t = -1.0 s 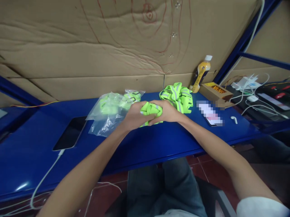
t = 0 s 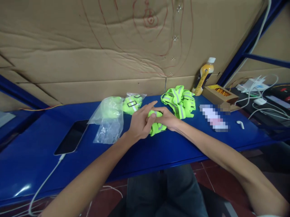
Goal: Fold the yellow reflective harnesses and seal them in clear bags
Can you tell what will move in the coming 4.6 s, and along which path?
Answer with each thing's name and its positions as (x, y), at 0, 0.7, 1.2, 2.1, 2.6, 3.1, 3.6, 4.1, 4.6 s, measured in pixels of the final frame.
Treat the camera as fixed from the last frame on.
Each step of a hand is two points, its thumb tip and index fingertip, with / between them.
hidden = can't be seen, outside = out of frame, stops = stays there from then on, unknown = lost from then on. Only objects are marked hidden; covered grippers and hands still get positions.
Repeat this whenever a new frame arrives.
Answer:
yellow reflective harness: (156, 122) (161, 107) (162, 107) (162, 111) (154, 121) (157, 113) (159, 125) (155, 119) (159, 115)
clear plastic bag: (109, 128) (113, 130) (147, 112) (132, 113) (132, 121) (137, 115) (132, 123) (129, 119) (131, 118)
left hand: (155, 113)/(158, 102) (127, 115)/(116, 99) (152, 119)/(152, 89) (152, 117)/(159, 102) (152, 122)/(154, 99) (158, 118)/(151, 101) (157, 125)/(158, 110) (154, 123)/(154, 106) (158, 122)/(158, 98)
right hand: (146, 122)/(145, 113) (157, 102)/(159, 99) (159, 102)/(160, 99) (155, 103)/(160, 105) (150, 113)/(154, 119) (154, 102)/(154, 106) (153, 114)/(159, 120) (154, 133)/(152, 114) (151, 122)/(157, 115)

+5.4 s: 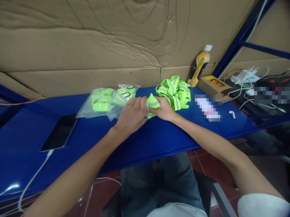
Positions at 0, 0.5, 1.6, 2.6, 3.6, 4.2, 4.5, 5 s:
yellow reflective harness: (152, 105) (146, 104) (137, 107) (140, 103) (130, 114) (138, 112) (145, 117) (144, 115)
clear plastic bag: (122, 110) (132, 107) (131, 112) (133, 108) (129, 113) (137, 114) (144, 118) (143, 113)
left hand: (146, 114)/(148, 101) (148, 116)/(142, 101) (150, 112)/(139, 105) (144, 112)/(138, 91) (147, 113)/(145, 101) (150, 103)/(142, 97) (151, 104)/(149, 105) (145, 94)/(147, 92)
right hand: (143, 110)/(151, 107) (144, 107)/(154, 106) (144, 109)/(138, 102) (142, 109)/(139, 102) (144, 111)/(145, 115) (148, 94)/(146, 98) (150, 95)/(147, 95) (146, 100)/(143, 98)

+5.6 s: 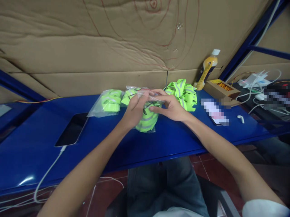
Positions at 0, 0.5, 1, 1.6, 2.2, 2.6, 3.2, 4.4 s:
yellow reflective harness: (148, 118) (144, 121) (143, 118) (150, 119) (148, 110) (148, 111) (148, 112) (151, 119)
clear plastic bag: (147, 114) (144, 116) (143, 114) (149, 116) (148, 107) (148, 109) (148, 109) (150, 116)
left hand: (149, 91)/(153, 98) (149, 91)/(154, 102) (144, 88)/(146, 94) (150, 97)/(150, 102) (145, 91)/(146, 93) (139, 88)/(143, 94) (141, 89)/(143, 93) (148, 95)/(147, 98)
right hand: (150, 110)/(144, 101) (146, 115)/(140, 111) (149, 103)/(149, 107) (153, 99)/(153, 106) (158, 95)/(158, 89) (160, 93)/(157, 94) (159, 94)/(159, 95) (154, 98)/(155, 101)

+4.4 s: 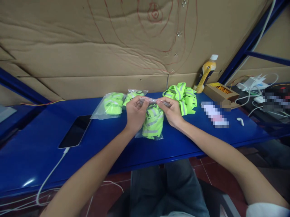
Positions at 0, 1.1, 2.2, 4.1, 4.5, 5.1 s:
yellow reflective harness: (153, 121) (136, 93) (121, 98) (121, 93) stops
clear plastic bag: (152, 119) (136, 91) (120, 97) (121, 90) stops
yellow reflective harness: (179, 96) (179, 96) (179, 97) (146, 81) (149, 100) (156, 98)
left hand: (150, 98)/(149, 101) (143, 94)/(131, 80) (135, 99)/(127, 89) (128, 50)/(127, 55) (136, 88)/(132, 73) (157, 109)/(159, 100)
right hand: (156, 101)/(156, 104) (159, 98)/(162, 93) (165, 98)/(172, 94) (159, 79)/(163, 80) (158, 102)/(157, 95) (166, 95)/(160, 95)

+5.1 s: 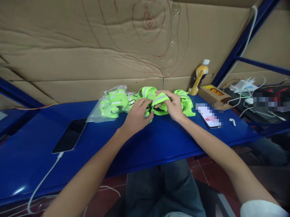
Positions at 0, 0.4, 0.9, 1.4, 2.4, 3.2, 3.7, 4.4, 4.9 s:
yellow reflective harness: (151, 101) (149, 100) (152, 107) (151, 104) (149, 104) (149, 103) (131, 85) (146, 106) (152, 108)
left hand: (153, 111)/(155, 102) (141, 98)/(138, 99) (146, 103)/(142, 98) unknown
right hand: (161, 98)/(156, 98) (163, 95)/(164, 83) (158, 100)/(153, 100) (161, 96)/(159, 99) (152, 112)/(148, 99) (168, 93)/(168, 87) (246, 64)/(243, 63) (163, 93)/(164, 95) (156, 109)/(155, 111)

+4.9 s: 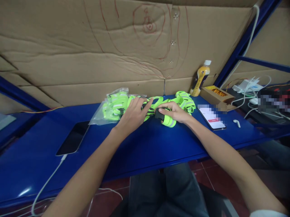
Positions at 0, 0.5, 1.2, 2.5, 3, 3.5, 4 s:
yellow reflective harness: (153, 110) (154, 111) (149, 110) (157, 109) (148, 109) (153, 111) (150, 117)
left hand: (144, 111)/(154, 99) (154, 119)/(164, 102) (149, 107)/(146, 98) (157, 116)/(158, 111) (149, 109)/(145, 102) (155, 115)/(157, 110) (148, 114)/(150, 108)
right hand: (157, 111)/(156, 113) (156, 122)/(154, 121) (153, 115)/(149, 94) (157, 117)/(153, 115) (157, 111)/(144, 102) (155, 118)/(159, 117) (159, 106)/(149, 101)

